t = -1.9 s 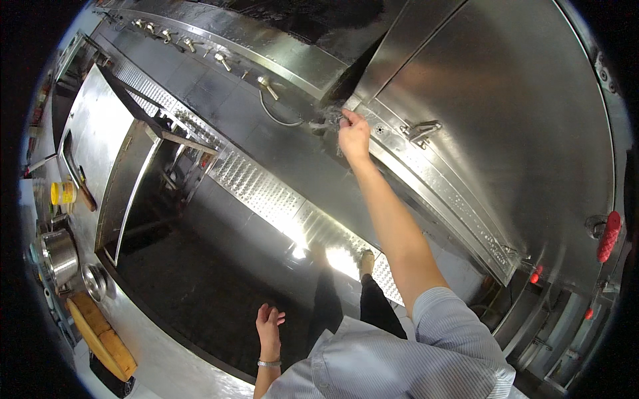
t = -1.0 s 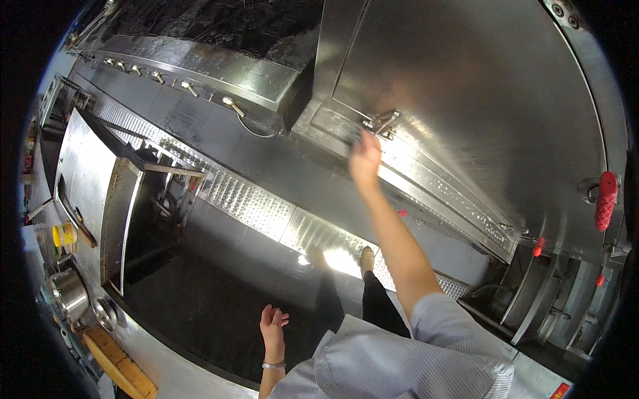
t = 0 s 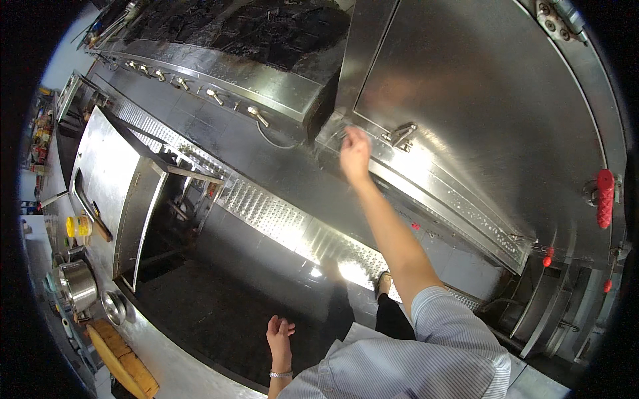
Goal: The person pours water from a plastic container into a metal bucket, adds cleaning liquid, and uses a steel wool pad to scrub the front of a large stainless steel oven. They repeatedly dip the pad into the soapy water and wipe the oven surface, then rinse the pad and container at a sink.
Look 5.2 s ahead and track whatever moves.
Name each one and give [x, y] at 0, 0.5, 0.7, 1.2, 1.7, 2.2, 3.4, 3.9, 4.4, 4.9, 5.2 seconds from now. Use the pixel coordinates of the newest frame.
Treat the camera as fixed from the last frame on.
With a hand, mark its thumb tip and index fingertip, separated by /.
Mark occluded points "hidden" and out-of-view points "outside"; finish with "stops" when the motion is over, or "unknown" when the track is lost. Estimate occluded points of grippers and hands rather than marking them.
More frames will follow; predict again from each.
steel wool pad: [345, 134] [347, 129] [392, 153] [503, 245] [507, 253] [455, 255] outside hidden hidden hidden hidden
left hand: [283, 321]/[278, 316] [290, 315]/[282, 308] [304, 315]/[297, 307] [365, 323]/[353, 314] [386, 341]/[372, 334] [386, 357]/[376, 349] outside/[399, 396] [496, 342]/[492, 335] [532, 296]/[529, 289] [536, 256]/[531, 249] [529, 237]/[523, 232]
right hand: [349, 139]/[348, 129] [344, 139]/[344, 130] [382, 163]/[384, 154] [502, 251]/[505, 246] [503, 259]/[508, 251] [452, 252]/[448, 240] outside [536, 324]/[536, 320] [563, 314]/[562, 311] [580, 260]/[580, 257] [582, 219]/[583, 216]

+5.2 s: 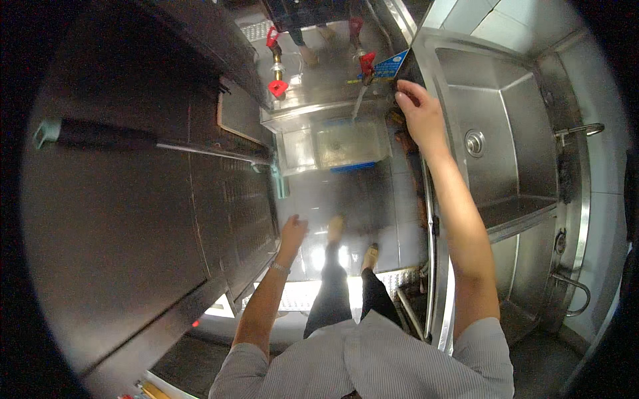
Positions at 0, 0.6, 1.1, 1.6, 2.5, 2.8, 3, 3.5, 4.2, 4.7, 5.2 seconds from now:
clear plastic container with blue clips: [350, 146] [350, 146] [350, 146] [350, 146] [350, 146] [350, 146] [350, 146] [350, 146] [345, 155] [345, 161] [347, 190]
red tap handle: [366, 63] [374, 74] stops
left hand: [305, 222]/[298, 216] [320, 209]/[316, 201] [475, 251]/[475, 237] [505, 293]/[503, 282] [543, 274]/[545, 281] [547, 288]/[547, 289] [554, 300]/[553, 299] [443, 240]/[447, 229] [311, 159]/[307, 164] [313, 177]/[313, 178] [319, 217]/[315, 217]
right hand: [400, 98]/[401, 86] [382, 106]/[382, 82] [547, 289]/[548, 286] [546, 284]/[545, 276] [544, 282]/[543, 279] [543, 286]/[541, 286] [539, 280]/[539, 279] [543, 296]/[543, 292] [492, 317]/[499, 314] [387, 260]/[389, 255] [364, 209]/[364, 210]

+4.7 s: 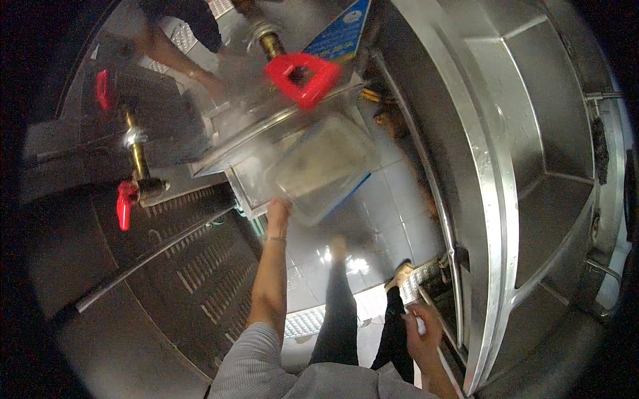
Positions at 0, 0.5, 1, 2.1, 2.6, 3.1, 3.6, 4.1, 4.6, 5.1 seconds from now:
clear plastic container with blue clips: [319, 168] [333, 210] [323, 327] outside outside outside outside outside outside outside
left hand: [286, 200]/[285, 202] [308, 251]/[303, 253] [305, 361]/[305, 359] outside outside outside outside outside outside outside
right hand: [408, 315]/[410, 307] [361, 231]/[362, 229] [360, 345]/[360, 335] outside outside outside outside outside outside outside

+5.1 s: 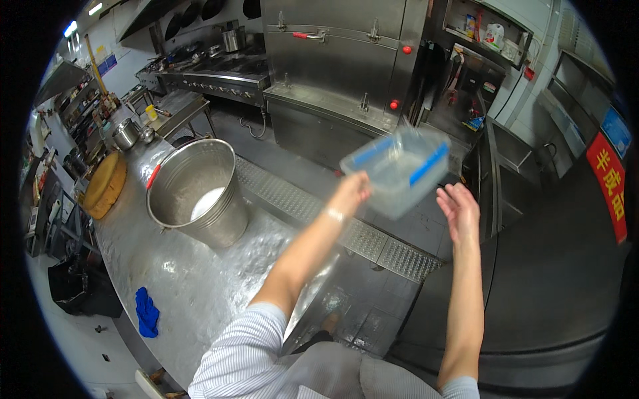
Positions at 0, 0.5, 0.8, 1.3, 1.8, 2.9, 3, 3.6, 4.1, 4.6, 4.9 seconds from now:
clear plastic container with blue clips: [396, 171] [320, 123] [312, 182] [360, 233] [340, 210] [333, 151] [337, 152] [364, 234] [365, 166] [343, 218] [323, 196]
left hand: [361, 175]/[363, 177] [299, 133]/[300, 138] [278, 193]/[280, 196] [315, 255]/[317, 250] [317, 223]/[318, 224] [320, 159]/[321, 160] [323, 159]/[324, 160] [352, 235]/[352, 235] [354, 167]/[354, 169] [330, 218]/[331, 220] [310, 195]/[309, 196]
right hand: [454, 195]/[452, 190] [466, 301]/[464, 297] [450, 310]/[447, 305] [460, 326]/[457, 320] [461, 291]/[459, 288] [429, 292]/[428, 293] [429, 293]/[428, 294] [423, 330]/[421, 332] [418, 325]/[417, 325] [416, 320]/[415, 322] [419, 319]/[418, 322]

